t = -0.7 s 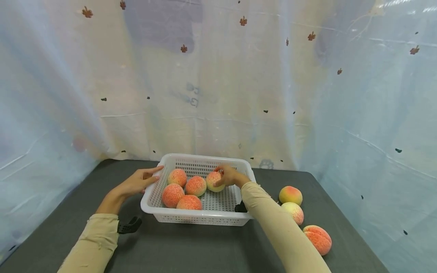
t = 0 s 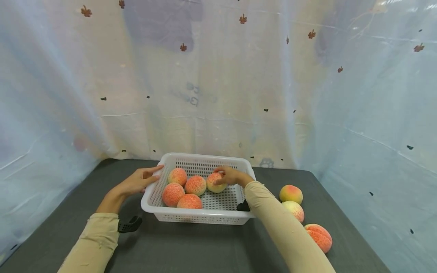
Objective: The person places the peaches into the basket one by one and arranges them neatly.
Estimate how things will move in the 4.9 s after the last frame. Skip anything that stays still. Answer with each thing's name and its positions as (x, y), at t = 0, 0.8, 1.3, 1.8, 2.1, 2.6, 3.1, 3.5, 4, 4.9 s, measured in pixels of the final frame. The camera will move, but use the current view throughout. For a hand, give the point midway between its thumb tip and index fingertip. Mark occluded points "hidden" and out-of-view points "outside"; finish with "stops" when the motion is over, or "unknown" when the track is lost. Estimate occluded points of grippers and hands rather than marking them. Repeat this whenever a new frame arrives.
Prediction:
right hand: (210, 178) (222, 159) (238, 154) (261, 160) (276, 172) (300, 193) (309, 207) (315, 217) (317, 229) (318, 226)

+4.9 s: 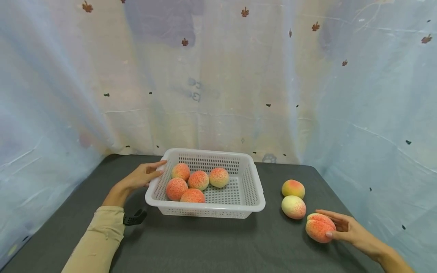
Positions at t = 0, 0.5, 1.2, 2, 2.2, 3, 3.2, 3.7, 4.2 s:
large creased red peach: (320, 228) (314, 219) (299, 207) (274, 193) (268, 191) (244, 184) (240, 183) (233, 183) (225, 183)
right hand: (320, 221) (315, 212) (300, 200) (273, 188) (267, 186) (242, 180) (238, 179) (230, 179) (221, 178)

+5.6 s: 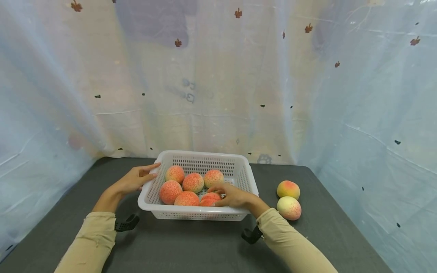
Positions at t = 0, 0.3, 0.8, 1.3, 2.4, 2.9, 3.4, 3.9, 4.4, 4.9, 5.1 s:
right hand: (207, 200) (205, 199) (204, 195) (215, 186) (251, 172) (270, 174) (278, 173) (286, 178) (288, 186) stops

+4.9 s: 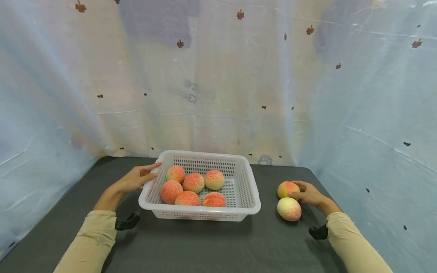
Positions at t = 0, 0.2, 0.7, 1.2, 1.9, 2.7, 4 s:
deep yellow peach with red blush: (288, 191) (290, 189) (291, 181) (280, 175) (267, 170) (252, 170) (233, 178)
right hand: (289, 189) (290, 186) (291, 177) (280, 170) (266, 165) (249, 166) (230, 175)

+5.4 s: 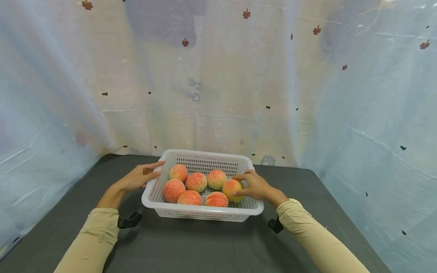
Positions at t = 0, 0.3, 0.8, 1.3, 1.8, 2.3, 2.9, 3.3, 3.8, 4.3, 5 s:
pale cream and pink peach: (292, 210) (292, 210) (292, 210) (292, 210) (292, 210) (292, 210) (289, 205) (288, 202) (287, 197) (284, 186) (269, 183)
right hand: (229, 186) (230, 186) (233, 180) (255, 176) (282, 191) (292, 201) (286, 204) (284, 201) (284, 196) (280, 184) (266, 181)

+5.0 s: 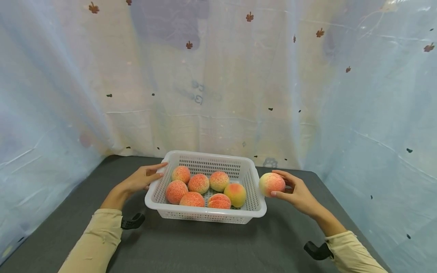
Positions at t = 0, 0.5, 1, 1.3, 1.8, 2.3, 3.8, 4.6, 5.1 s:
pale cream and pink peach: (272, 185) (257, 182) (242, 182) (236, 181) (223, 179) (217, 182) stops
right hand: (269, 183) (254, 181) (238, 180) (232, 179) (219, 177) (212, 179) (210, 181) (210, 179) (215, 179)

